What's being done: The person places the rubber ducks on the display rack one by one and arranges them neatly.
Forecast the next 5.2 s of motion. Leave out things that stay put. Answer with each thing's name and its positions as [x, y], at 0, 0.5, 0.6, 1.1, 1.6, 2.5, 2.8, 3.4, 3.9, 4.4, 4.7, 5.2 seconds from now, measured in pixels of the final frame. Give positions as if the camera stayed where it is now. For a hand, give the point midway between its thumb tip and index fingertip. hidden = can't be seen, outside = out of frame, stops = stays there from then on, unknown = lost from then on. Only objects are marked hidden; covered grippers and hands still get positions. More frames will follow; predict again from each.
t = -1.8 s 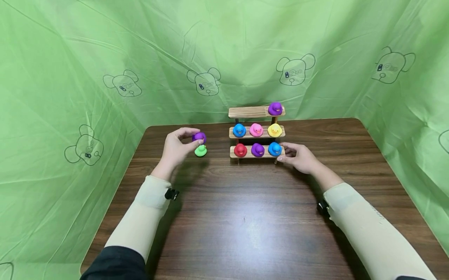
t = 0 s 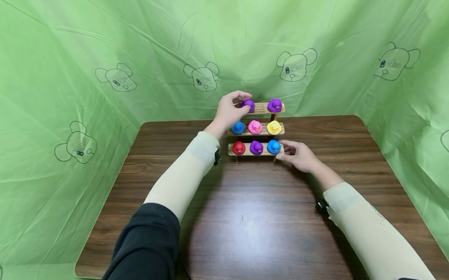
left hand: [250, 100] [257, 101] [258, 101] [257, 101] [248, 97] [214, 109] [206, 118] [197, 133] [197, 141] [198, 146] [196, 145] [193, 139]

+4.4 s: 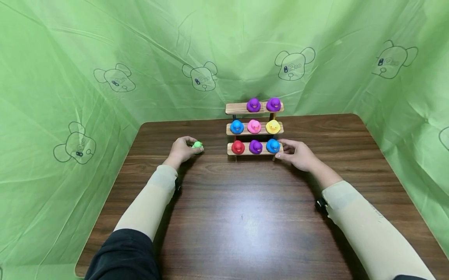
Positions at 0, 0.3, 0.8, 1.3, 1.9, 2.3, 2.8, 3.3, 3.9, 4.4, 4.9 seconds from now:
green rubber duck: [197, 145] [196, 145] [193, 141] [196, 133] [204, 121] [208, 116] [213, 110] [223, 107] [233, 105] stops
left hand: [197, 146] [195, 145] [192, 139] [195, 130] [203, 117] [206, 112] [211, 106] [222, 102] [231, 100] [236, 101] [236, 101]

